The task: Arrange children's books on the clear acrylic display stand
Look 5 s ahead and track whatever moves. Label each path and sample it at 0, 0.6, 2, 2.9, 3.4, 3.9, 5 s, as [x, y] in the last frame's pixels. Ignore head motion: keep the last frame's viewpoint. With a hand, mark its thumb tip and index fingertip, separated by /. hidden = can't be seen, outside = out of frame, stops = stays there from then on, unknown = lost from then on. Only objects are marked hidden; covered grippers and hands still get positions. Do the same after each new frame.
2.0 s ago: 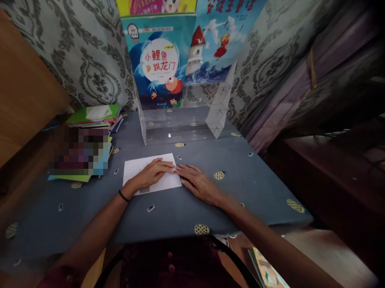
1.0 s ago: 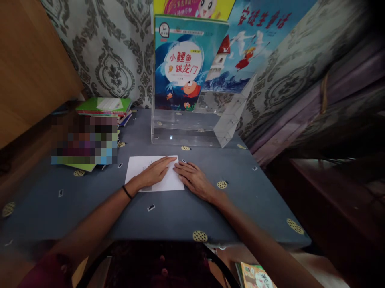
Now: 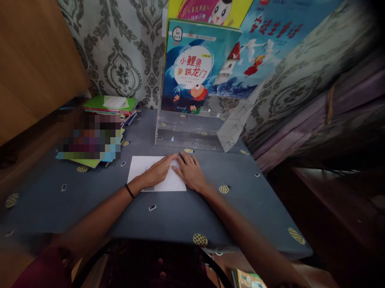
white paper booklet: [157, 174] [158, 173] [158, 173] [160, 187] [160, 169] [162, 177] [169, 196]
left hand: [168, 167]/[179, 156] [159, 172]/[156, 157] [156, 189]/[161, 178] [149, 195]/[165, 192] [152, 169]/[158, 167] unknown
right hand: [173, 166]/[174, 157] [178, 162]/[174, 154] [174, 170]/[173, 160] [177, 170]/[171, 169] [203, 149]/[181, 163] [187, 165]/[186, 167] [177, 173]/[171, 167]

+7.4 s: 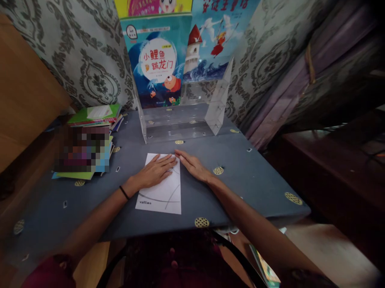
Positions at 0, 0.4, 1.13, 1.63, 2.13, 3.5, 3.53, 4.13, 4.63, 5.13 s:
white paper booklet: [161, 182] [161, 182] [161, 181] [168, 164] [164, 181] [166, 125] [167, 119] [161, 78] [159, 93] [159, 98]
left hand: [171, 173]/[178, 164] [173, 206]/[188, 201] [147, 178]/[154, 169] [154, 168]/[152, 154] [154, 167]/[157, 164] [142, 132]/[145, 133] [141, 127]/[143, 127] [137, 94]/[139, 96] [138, 103]/[139, 105] [138, 101]/[138, 97]
right hand: [179, 157]/[172, 150] [178, 158]/[171, 152] [148, 225]/[143, 200] unknown

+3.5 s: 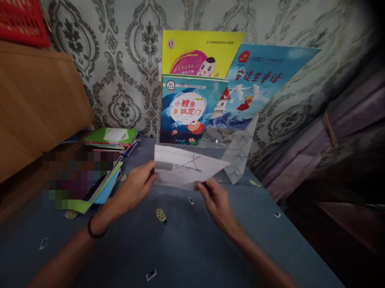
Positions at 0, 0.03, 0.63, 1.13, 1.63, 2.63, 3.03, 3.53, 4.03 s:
white paper booklet: [183, 167] [186, 162] [186, 121] [179, 131] [179, 137] [180, 137] stops
left hand: [157, 172]/[160, 173] [157, 166]/[160, 167] [161, 132]/[162, 133] [158, 137]/[158, 139] [158, 135]/[159, 132] [159, 133]/[160, 135] [158, 133]/[160, 136] [159, 134]/[159, 135] [160, 137]/[159, 134]
right hand: [198, 180]/[196, 188] [200, 174]/[197, 181] [201, 134]/[201, 140] [194, 141]/[194, 143] [194, 139]/[196, 138] [195, 140]/[195, 142] [195, 140]/[195, 143] [195, 140]/[198, 141] [196, 143]/[199, 140]

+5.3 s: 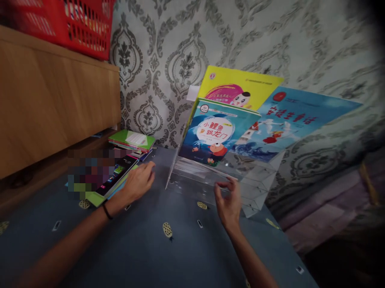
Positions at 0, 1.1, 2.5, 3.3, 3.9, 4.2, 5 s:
left hand: [151, 172]/[154, 169] [136, 184]/[142, 186] [179, 139]/[184, 135] [182, 137]/[185, 136] [184, 136]/[181, 141] [184, 135]/[181, 140] [164, 151]/[168, 150]
right hand: [216, 184]/[220, 177] [227, 169]/[228, 162] [223, 157]/[221, 157] [219, 156]/[220, 160] [220, 157]/[220, 159] [220, 157]/[219, 159] [230, 163]/[227, 155]

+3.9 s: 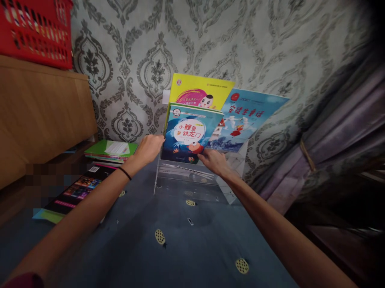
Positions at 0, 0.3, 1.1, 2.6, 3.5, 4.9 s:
black booklet with pink edge and colorful pictures: [80, 189] [80, 189] [80, 189] [55, 219] [63, 217] outside
left hand: [163, 140]/[161, 146] [163, 139]/[162, 144] [146, 158]/[151, 156] [78, 230]/[89, 208] [71, 214]/[78, 212] [143, 287]/[145, 266]
right hand: [199, 155]/[199, 157] [199, 155]/[199, 157] [208, 159]/[204, 152] [177, 235]/[169, 232] [175, 235]/[167, 231] [172, 245]/[163, 231]

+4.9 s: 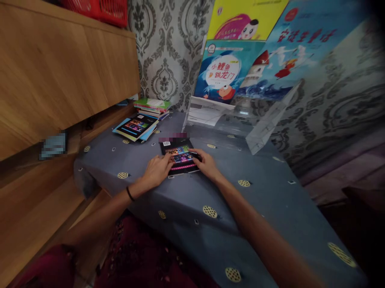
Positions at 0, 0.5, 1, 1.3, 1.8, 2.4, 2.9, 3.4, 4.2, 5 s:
black booklet with pink edge and colorful pictures: [179, 155] [184, 162] [187, 160] [188, 157] [188, 154] [181, 153] [178, 153] [179, 151] [179, 151] [185, 153]
left hand: [172, 164]/[174, 159] [169, 154]/[169, 150] [167, 149]/[166, 150] [176, 145]/[179, 145] [177, 147]/[184, 146] [172, 142]/[177, 143] [172, 143]/[178, 144] [172, 142]/[177, 143] [172, 132]/[177, 138] [175, 137]/[177, 140]
right hand: [192, 159]/[187, 151] [196, 159]/[190, 155] [195, 152]/[190, 150] [171, 163]/[173, 153] [178, 160]/[179, 149] [167, 165]/[161, 163] [163, 169]/[156, 163] [162, 171]/[156, 165] [163, 157]/[159, 151] [165, 155]/[164, 148]

